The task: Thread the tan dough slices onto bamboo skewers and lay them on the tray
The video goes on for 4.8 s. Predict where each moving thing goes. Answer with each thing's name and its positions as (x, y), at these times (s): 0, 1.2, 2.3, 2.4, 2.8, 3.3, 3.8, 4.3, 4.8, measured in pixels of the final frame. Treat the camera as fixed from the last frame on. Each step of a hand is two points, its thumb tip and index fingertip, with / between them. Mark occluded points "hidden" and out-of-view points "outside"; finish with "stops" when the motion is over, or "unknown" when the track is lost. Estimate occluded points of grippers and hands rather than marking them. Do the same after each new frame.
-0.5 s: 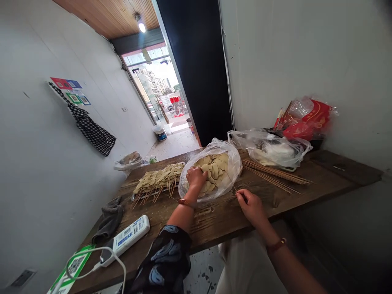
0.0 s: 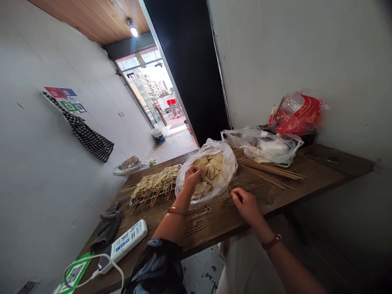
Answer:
bamboo skewer: (230, 189) (213, 195) (214, 196) (214, 196) (215, 196) (214, 196) (213, 196) (215, 195) (218, 198)
tan dough slice: (202, 170) (206, 184) (206, 182) (206, 182) (209, 185) (206, 185) (207, 187) (209, 186) (214, 187)
left hand: (204, 170)/(201, 171) (205, 185)/(206, 182) (205, 186)/(206, 184) (205, 185)/(205, 185) (208, 188)/(210, 188) (203, 184)/(205, 184) (205, 185)/(207, 186) (206, 187)/(207, 185) (211, 193)/(210, 192)
right hand: (233, 194)/(231, 196) (221, 205)/(215, 200) (221, 205)/(216, 201) (221, 205)/(215, 201) (221, 205)/(216, 200) (221, 206)/(215, 202) (220, 207)/(215, 202) (221, 205)/(216, 201) (222, 204)/(221, 205)

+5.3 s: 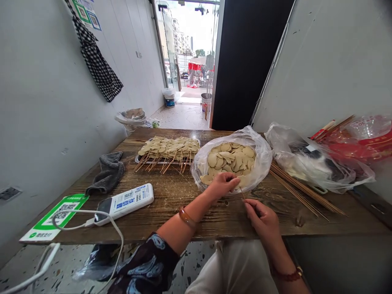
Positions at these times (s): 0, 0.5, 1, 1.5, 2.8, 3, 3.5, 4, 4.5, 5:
bamboo skewer: (242, 193) (246, 190) (249, 189) (250, 190) (243, 188) stops
left hand: (242, 180)/(235, 188) (236, 173)/(235, 173) (225, 152)/(227, 149) unknown
right hand: (247, 205)/(242, 203) (251, 200)/(245, 198) (254, 198)/(247, 196) (255, 199)/(247, 196) (250, 203)/(244, 201) stops

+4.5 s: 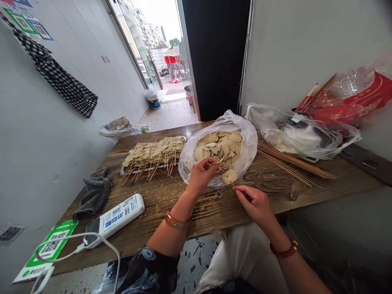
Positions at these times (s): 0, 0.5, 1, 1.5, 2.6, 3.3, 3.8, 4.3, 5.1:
tan dough slice: (230, 176) (230, 177) (230, 178) (230, 177) (232, 177) (233, 177) (226, 173) (233, 175) (238, 176)
tan dough slice: (217, 163) (221, 163) (220, 165) (222, 166) (228, 168) (227, 168) (218, 163) (225, 166) (233, 169)
left hand: (220, 166)/(218, 165) (219, 164)/(216, 164) (217, 164)/(215, 165) (221, 166)/(218, 166) (226, 171)/(223, 169) (226, 170)/(227, 167) (217, 165)/(219, 165) (225, 170)/(227, 170) (199, 157)/(198, 155)
right hand: (238, 192)/(232, 191) (238, 192)/(232, 191) (237, 194)/(231, 192) (238, 193)/(232, 192) (239, 191)/(234, 190) (240, 191)/(234, 190) (235, 193)/(231, 191) (238, 193)/(233, 189) (242, 188)/(236, 184)

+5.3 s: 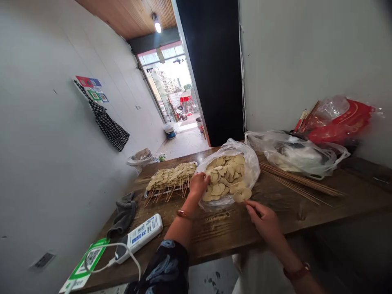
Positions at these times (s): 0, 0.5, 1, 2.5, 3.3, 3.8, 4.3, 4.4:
bamboo skewer: (242, 196) (241, 197) (243, 197) (236, 204) stops
tan dough slice: (243, 195) (242, 195) (243, 195) (237, 204) stops
tan dough slice: (238, 188) (237, 189) (238, 189) (232, 197) stops
tan dough slice: hidden hidden (208, 177) (217, 180) (217, 180) stops
left hand: (209, 177)/(207, 178) (212, 177)/(206, 179) (210, 177)/(205, 177) (216, 182)/(215, 178) (218, 183)/(217, 181) (223, 187)/(222, 184) (218, 183)/(217, 182) (218, 183)/(217, 182)
right hand: (249, 206)/(243, 204) (248, 206)/(241, 203) (250, 207)/(242, 203) (245, 215)/(239, 211) stops

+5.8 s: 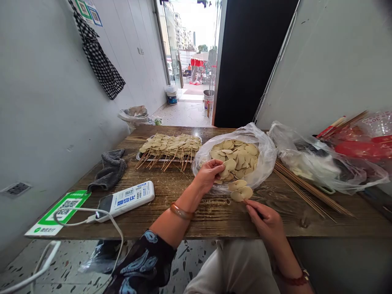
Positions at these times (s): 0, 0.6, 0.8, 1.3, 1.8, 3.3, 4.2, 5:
bamboo skewer: (241, 194) (241, 193) (241, 192) (241, 191) (245, 191) (241, 188) (258, 185) (256, 185)
tan dough slice: (242, 194) (241, 193) (241, 192) (242, 191) (245, 190) (241, 187) (258, 184) (257, 184)
tan dough slice: (238, 185) (237, 185) (237, 185) (238, 183) (244, 180) (239, 179) (256, 176) (256, 175)
tan dough slice: (230, 165) (231, 167) (232, 166) (233, 168) (241, 171) (238, 169) (255, 168) (255, 168)
left hand: (227, 167)/(224, 167) (229, 167)/(225, 167) (230, 167)/(225, 166) (232, 171)/(227, 171) (241, 179)/(238, 174) (237, 172)/(236, 172) (221, 160)/(221, 160) (220, 170)/(220, 170)
right hand: (248, 207)/(242, 203) (248, 206)/(241, 201) (248, 205)/(241, 201) (249, 204)/(241, 200) (252, 202)/(245, 198) (248, 204)/(241, 200) (261, 200)/(257, 193) (261, 200)/(255, 193)

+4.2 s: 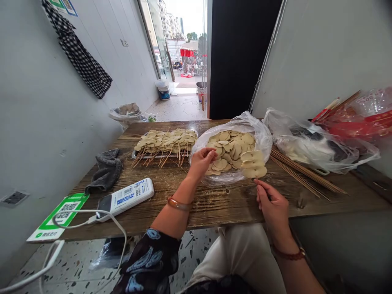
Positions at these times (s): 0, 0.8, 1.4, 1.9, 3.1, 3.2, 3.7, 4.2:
bamboo skewer: (255, 173) (253, 173) (254, 174) (251, 173) (236, 181) stops
tan dough slice: (255, 171) (254, 172) (254, 173) (252, 173) (237, 180) stops
tan dough slice: (253, 164) (252, 164) (252, 165) (250, 165) (232, 173) stops
tan dough slice: (251, 157) (251, 156) (251, 157) (248, 157) (228, 167) stops
tan dough slice: hidden (221, 161) (219, 159) (218, 155) (223, 152) (223, 154) stops
left hand: (217, 152)/(217, 152) (217, 161)/(217, 162) (219, 158)/(219, 157) (217, 155)/(217, 155) (222, 155)/(220, 153) (222, 156)/(221, 154) (225, 157)/(222, 156) (221, 155)/(219, 154)
right hand: (258, 187)/(254, 181) (258, 187)/(253, 181) (258, 187)/(253, 181) (256, 188)/(251, 183) (246, 194)/(239, 191) stops

